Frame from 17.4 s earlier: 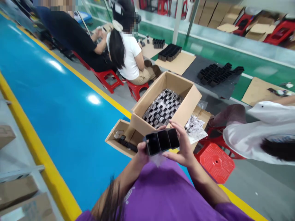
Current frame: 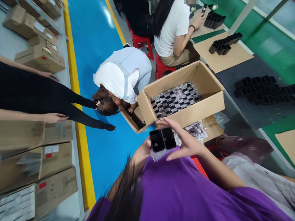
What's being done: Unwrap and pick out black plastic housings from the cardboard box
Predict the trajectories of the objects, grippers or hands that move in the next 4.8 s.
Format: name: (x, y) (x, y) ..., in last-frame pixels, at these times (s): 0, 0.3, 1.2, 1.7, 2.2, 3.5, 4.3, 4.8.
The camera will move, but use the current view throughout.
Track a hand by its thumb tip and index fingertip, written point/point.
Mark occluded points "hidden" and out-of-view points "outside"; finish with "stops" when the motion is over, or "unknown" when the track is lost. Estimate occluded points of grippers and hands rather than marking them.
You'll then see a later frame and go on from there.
pair of black plastic housings: (163, 139) (153, 158) outside (150, 205) (154, 209) (156, 201) (148, 195) (144, 172)
crumpled clear plastic wrappers: (158, 155) (138, 166) hidden hidden hidden outside (137, 214) (131, 179)
left hand: (150, 142)/(167, 132) (135, 163)/(152, 144) unknown
right hand: (166, 160)/(164, 120) (148, 171)/(148, 150) outside outside outside (158, 203)/(162, 188) (152, 198)/(153, 189) (150, 181)/(147, 176)

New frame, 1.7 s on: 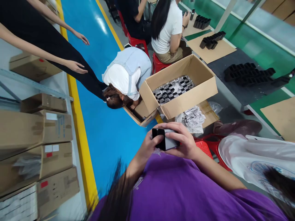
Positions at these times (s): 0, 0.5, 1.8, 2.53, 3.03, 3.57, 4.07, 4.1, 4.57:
pair of black plastic housings: (165, 139) (169, 140) (169, 138) (163, 135) (156, 126) (162, 123) (163, 129) stops
crumpled clear plastic wrappers: hidden hidden (163, 154) (155, 149) (146, 131) (147, 132) (149, 135) stops
left hand: (165, 135)/(167, 127) (170, 137)/(168, 124) (169, 140)/(171, 127) (163, 137)/(162, 123) (160, 129)/(153, 118) (163, 136)/(154, 114) (169, 146)/(160, 116) (169, 145)/(160, 116) (170, 143)/(158, 117)
right hand: (162, 153)/(165, 137) (171, 155)/(178, 141) (170, 145)/(174, 127) (165, 141)/(167, 126) (161, 133)/(159, 129) (167, 124)/(166, 125) unknown

